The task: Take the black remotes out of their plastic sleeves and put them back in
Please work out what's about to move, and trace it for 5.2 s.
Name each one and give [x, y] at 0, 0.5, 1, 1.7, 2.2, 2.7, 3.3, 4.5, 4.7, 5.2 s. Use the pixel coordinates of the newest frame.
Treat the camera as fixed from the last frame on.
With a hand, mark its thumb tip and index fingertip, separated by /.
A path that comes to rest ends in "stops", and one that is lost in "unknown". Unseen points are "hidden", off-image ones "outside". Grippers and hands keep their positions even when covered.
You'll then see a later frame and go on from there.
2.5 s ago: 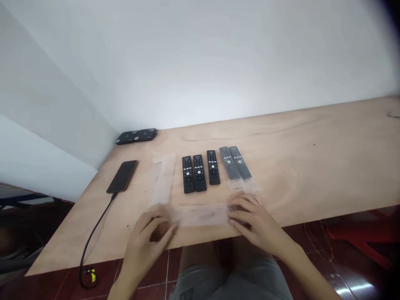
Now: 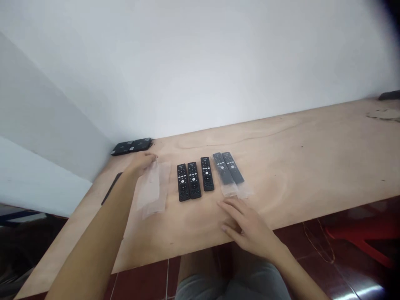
black remote control: [223, 169] [223, 169] [223, 169] [223, 169] [223, 169] [223, 169] [228, 178] [208, 226] [198, 222] [199, 221]
translucent plastic sleeve: [224, 174] [224, 174] [224, 174] [224, 174] [224, 174] [224, 174] [230, 182] [213, 225] [205, 220] [206, 219]
left hand: [159, 153]/[156, 152] [163, 159]/[159, 156] [171, 182]/[168, 174] [169, 178]/[167, 170] [194, 207]/[196, 193] [193, 208]/[196, 196] [191, 208]/[195, 199] [202, 235]/[203, 219] [193, 232]/[194, 216] [194, 231]/[194, 218]
right hand: [225, 226]/[217, 205] [225, 226]/[217, 206] [225, 227]/[217, 207] [224, 227]/[217, 211] [219, 213]/[212, 199] [213, 208]/[206, 195] [232, 208]/[229, 199] [233, 225]/[223, 212] [242, 207]/[237, 204] [231, 213]/[233, 220]

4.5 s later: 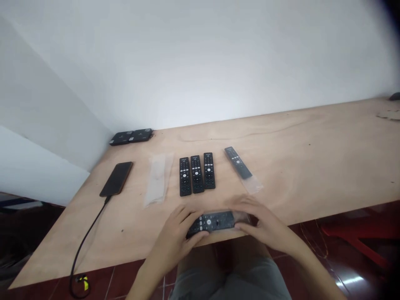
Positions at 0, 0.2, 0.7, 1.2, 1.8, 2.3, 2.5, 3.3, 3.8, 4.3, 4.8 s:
black remote control: [211, 222] [201, 217] [202, 216] [203, 217] [204, 221] [206, 221] [210, 219] [253, 193] [248, 187] [230, 174] [225, 168]
translucent plastic sleeve: [216, 221] [208, 215] [209, 215] [210, 214] [211, 219] [208, 220] [209, 219] [193, 213] [194, 214] stops
left hand: [205, 230]/[205, 214] [195, 226]/[196, 211] [196, 225]/[196, 213] [195, 227]/[194, 212] [195, 230]/[195, 213] [198, 231]/[196, 214] [198, 229]/[197, 214] [176, 225]/[177, 213] [177, 226]/[176, 209] [179, 229]/[179, 214] [180, 230]/[182, 224]
right hand: [237, 221]/[227, 207] [246, 204]/[241, 200] [235, 210]/[237, 216] [239, 199]/[235, 215] [230, 213]/[227, 214] [220, 214]/[222, 217] [227, 212]/[228, 215] [273, 193]/[271, 188] [257, 205]/[257, 192] [233, 192]/[237, 180] [228, 195]/[222, 182]

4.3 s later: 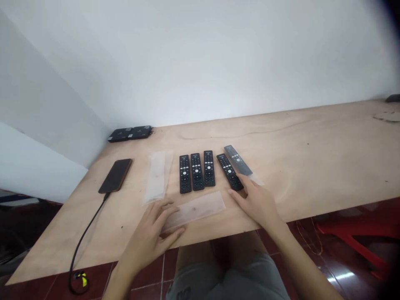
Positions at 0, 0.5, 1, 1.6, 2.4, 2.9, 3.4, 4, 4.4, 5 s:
black remote control: [230, 172] [225, 166] stops
translucent plastic sleeve: [195, 210] [196, 210] [197, 211] [195, 217] [192, 217] [183, 210] [150, 172] [153, 176] [154, 176] [157, 174]
left hand: [179, 225]/[179, 210] [180, 227]/[182, 220] [181, 227]/[182, 221] [167, 227]/[169, 222] [159, 227]/[155, 212] [144, 202]/[144, 203] [149, 139]/[146, 137] [165, 158]/[163, 150] [171, 166]/[165, 156] [197, 203]/[201, 190]
right hand: [233, 190]/[237, 178] [228, 192]/[222, 180] [221, 197]/[215, 185] [226, 217]/[220, 217] [232, 218]/[224, 218] [231, 219]/[221, 212] [231, 215]/[222, 210] [230, 215]/[223, 214] [230, 214]/[223, 214] [244, 177]/[239, 167]

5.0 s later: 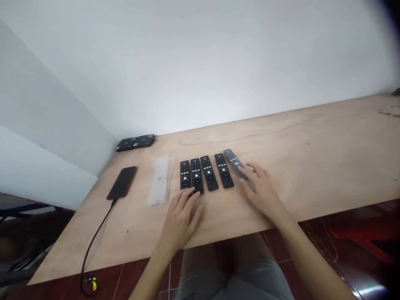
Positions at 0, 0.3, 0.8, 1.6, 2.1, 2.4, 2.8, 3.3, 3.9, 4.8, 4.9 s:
black remote control: [237, 165] [241, 168] [264, 183] [212, 221] [205, 217] stops
translucent plastic sleeve: [240, 169] [244, 172] [268, 187] [220, 219] [212, 214] stops
left hand: [198, 208]/[201, 195] [201, 209]/[202, 190] [201, 214]/[204, 204] [208, 230]/[211, 216] [201, 225]/[204, 209] [200, 223]/[203, 208] [200, 225]/[203, 208] [199, 227]/[205, 212] stops
right hand: [242, 181]/[237, 171] [245, 185]/[241, 177] [270, 195]/[270, 186] [233, 222]/[226, 204] [236, 207]/[236, 209] [238, 205]/[235, 193] [245, 199]/[247, 215] [239, 200]/[234, 203] [239, 203]/[240, 217] [237, 206]/[235, 211] [237, 204]/[236, 213]

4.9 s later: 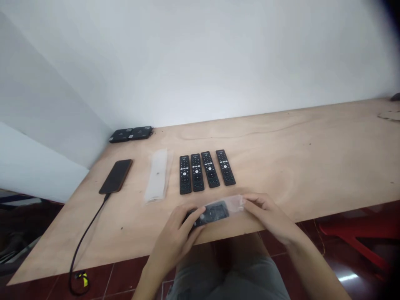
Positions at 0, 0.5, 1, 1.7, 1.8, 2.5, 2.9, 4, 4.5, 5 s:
black remote control: [206, 214] [208, 216] [211, 216] [274, 202] [278, 198] [249, 171] [239, 164] stops
translucent plastic sleeve: [214, 211] [211, 215] [212, 216] [220, 211] [219, 210] [219, 209] [219, 210] [217, 210] [217, 204] [215, 198]
left hand: [200, 224]/[204, 209] [201, 226]/[207, 210] [202, 226]/[207, 210] [200, 222]/[204, 210] [200, 222]/[203, 209] [203, 225]/[205, 209] [202, 224]/[203, 203] [184, 219]/[187, 216] [189, 212]/[185, 210] [197, 198]/[192, 195]
right hand: [239, 202]/[237, 211] [224, 212]/[224, 211] [226, 208]/[226, 212] [293, 191]/[289, 190] [300, 190]/[296, 187] [259, 178]/[258, 180] [250, 170]/[247, 169] [246, 202]/[241, 196] stops

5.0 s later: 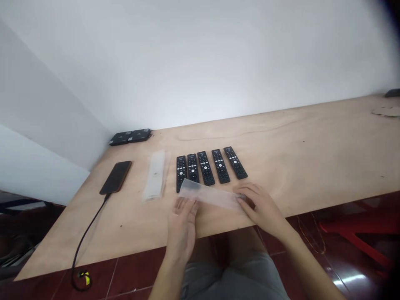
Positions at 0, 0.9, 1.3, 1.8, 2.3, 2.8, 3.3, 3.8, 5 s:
translucent plastic sleeve: [211, 196] [153, 174] stops
left hand: [193, 196]/[189, 193] [151, 155]/[148, 153] [162, 165]/[160, 158] [169, 168]/[168, 156] [193, 183]/[189, 165] [191, 182]/[190, 168] [194, 185]/[191, 169] [180, 176]/[179, 187] [182, 181]/[189, 183]
right hand: [241, 199]/[234, 194] [244, 191]/[239, 193] [244, 192]/[239, 193] [242, 193]/[238, 183] [231, 192]/[223, 169] [232, 182]/[222, 171] [233, 180]/[227, 168] [235, 156]/[244, 165] [238, 162]/[248, 171]

